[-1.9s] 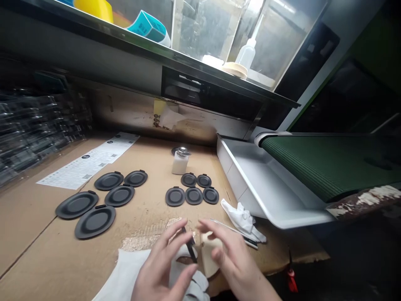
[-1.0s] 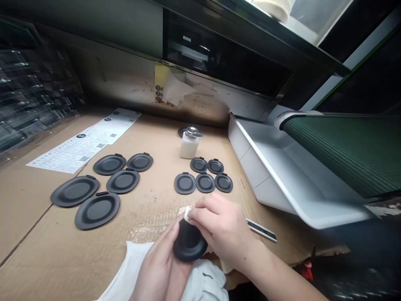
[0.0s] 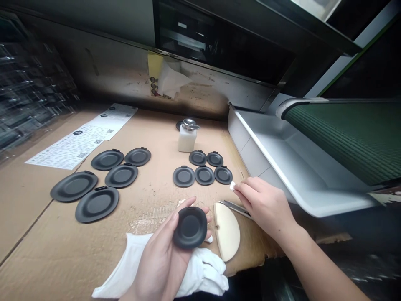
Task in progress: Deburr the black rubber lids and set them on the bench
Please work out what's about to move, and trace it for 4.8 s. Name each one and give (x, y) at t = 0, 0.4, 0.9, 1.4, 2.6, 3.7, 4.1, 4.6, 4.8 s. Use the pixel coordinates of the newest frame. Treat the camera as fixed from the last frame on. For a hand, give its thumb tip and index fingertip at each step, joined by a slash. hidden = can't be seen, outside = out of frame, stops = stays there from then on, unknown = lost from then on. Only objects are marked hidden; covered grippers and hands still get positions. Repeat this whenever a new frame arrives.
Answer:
white wiping cloth: (233, 186) (236, 182) (230, 182) (257, 200) stops
cream half-round sponge: (227, 231) (227, 231) (227, 231) (230, 238) (218, 252) (222, 243) (201, 273) (210, 285) (196, 290)
left hand: (181, 210)/(192, 200) (178, 210)/(194, 200) (179, 210)/(194, 200) (176, 210)/(192, 199) (176, 211)/(194, 206) (182, 210)/(196, 207) (179, 209)/(192, 205) (177, 209)/(193, 205) (178, 209)/(195, 203)
right hand: (240, 189)/(240, 193) (241, 185)/(240, 189) (238, 186)/(235, 190) (221, 263)/(214, 229) (211, 243)/(201, 233) (210, 235)/(203, 222) (209, 259)/(201, 258) (202, 263)/(191, 259) (193, 263)/(183, 261)

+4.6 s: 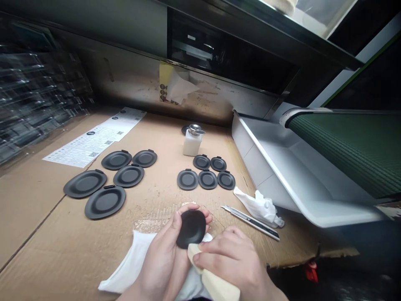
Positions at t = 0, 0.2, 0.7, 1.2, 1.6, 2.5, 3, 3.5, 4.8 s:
black rubber lid: (191, 229) (191, 228) (190, 228) (191, 231) (188, 234) (189, 233) (193, 225) (186, 236) (198, 238)
cream half-round sponge: (214, 280) (202, 283) (198, 269) (230, 259) (204, 243) (217, 224) (199, 254) (200, 247) (226, 252)
left hand: (181, 210)/(196, 207) (182, 210)/(198, 206) (174, 210)/(197, 210) (175, 210)/(199, 209) (178, 209)/(198, 206) (176, 209)/(198, 203) (169, 209)/(199, 209) (169, 209)/(199, 209) (189, 214)/(211, 217)
right hand: (204, 265)/(193, 260) (195, 264)/(185, 261) (190, 249)/(179, 242) (218, 254)/(211, 249) (196, 237)/(195, 218) (203, 226)/(202, 211) (191, 246)/(185, 235) (194, 245)/(186, 235) (220, 252)/(211, 253)

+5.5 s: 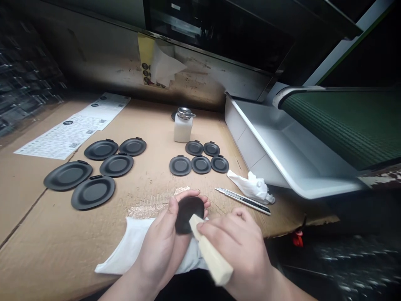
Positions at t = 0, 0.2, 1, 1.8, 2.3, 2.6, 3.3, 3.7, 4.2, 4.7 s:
black rubber lid: (189, 214) (190, 214) (181, 211) (182, 213) (183, 213) (184, 213) (188, 214) (188, 215) (181, 216) (184, 214)
cream half-round sponge: (211, 252) (213, 231) (222, 211) (232, 206) (219, 225) (220, 257) (219, 215) (264, 202) (200, 222) (231, 202)
left hand: (176, 196)/(198, 193) (179, 197)/(197, 194) (164, 196)/(179, 184) (168, 196)/(187, 190) (173, 195)/(188, 192) (170, 196)/(186, 192) (180, 195)/(193, 192) (176, 195)/(194, 192) (165, 196)/(191, 191) (162, 194)/(189, 189)
right hand: (214, 233)/(205, 222) (215, 218)/(205, 209) (233, 203)/(218, 192) (227, 210)/(215, 201) (209, 219)/(204, 213) (209, 237)/(203, 238) (207, 207)/(203, 207) (241, 208)/(244, 198) (195, 220)/(190, 209) (227, 202)/(224, 192)

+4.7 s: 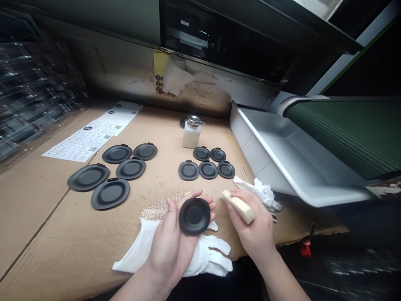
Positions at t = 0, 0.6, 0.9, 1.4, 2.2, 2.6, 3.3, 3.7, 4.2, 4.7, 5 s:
black rubber lid: (195, 216) (196, 217) (198, 216) (210, 230) (218, 233) (218, 234) (216, 234) (217, 232) (214, 224) (192, 211) (195, 215)
cream half-round sponge: (239, 207) (223, 215) stops
silver and black utility knife: (272, 217) (272, 217) (272, 217) (249, 200) (262, 217) (261, 221) (255, 223) (262, 211) (257, 210) (241, 197) (251, 205)
left hand: (175, 197)/(199, 192) (178, 199)/(201, 192) (186, 202)/(200, 191) (225, 246)/(211, 206) (232, 241)/(223, 214) (229, 244)/(226, 214) (225, 245)/(225, 214) (229, 240)/(222, 213) (213, 224)/(209, 204) (172, 198)/(193, 198) (172, 199)/(196, 200)
right hand: (235, 206)/(232, 197) (227, 219)/(221, 199) (239, 203)/(233, 195) (243, 201)/(238, 197) (267, 224)/(256, 218) (276, 231)/(264, 234) (274, 235)/(259, 231) (278, 218)/(263, 210) (260, 215)/(251, 211) (243, 200)/(241, 195) (239, 207)/(233, 203)

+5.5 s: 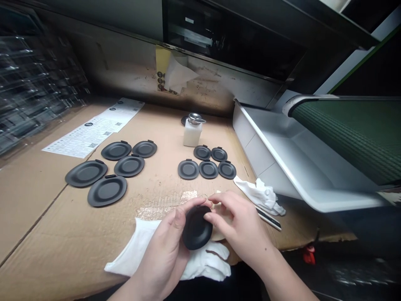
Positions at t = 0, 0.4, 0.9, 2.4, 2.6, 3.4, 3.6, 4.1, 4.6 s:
black rubber lid: (197, 227) (197, 226) (176, 174) (139, 174) stops
black rubber lid: hidden hidden hidden outside (398, 145) (189, 216) stops
white wiping cloth: (261, 195) (261, 195) (261, 195) (261, 195) (261, 195) (261, 195) (261, 195) (239, 182) (195, 211)
right hand: (212, 212)/(210, 204) (238, 202)/(229, 194) (180, 160)/(182, 165) outside unknown

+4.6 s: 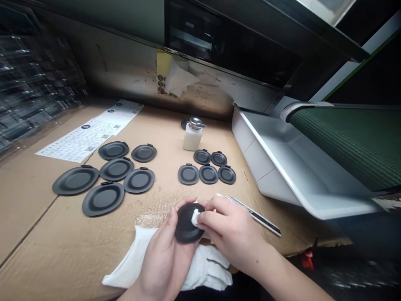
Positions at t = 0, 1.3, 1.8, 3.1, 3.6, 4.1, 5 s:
white wiping cloth: (196, 217) (191, 202) (220, 189) (204, 120) (200, 114) (197, 219) (196, 201)
left hand: (176, 206)/(193, 198) (184, 206)/(199, 199) (185, 207)/(198, 200) (180, 207)/(195, 199) (176, 207)/(191, 198) (181, 207)/(196, 198) (187, 207)/(202, 203)
right hand: (207, 215)/(204, 222) (195, 202)/(199, 207) (229, 197)/(231, 206) (206, 118)/(204, 121) (202, 114)/(200, 114) (204, 221)/(206, 228) (206, 205)/(210, 215)

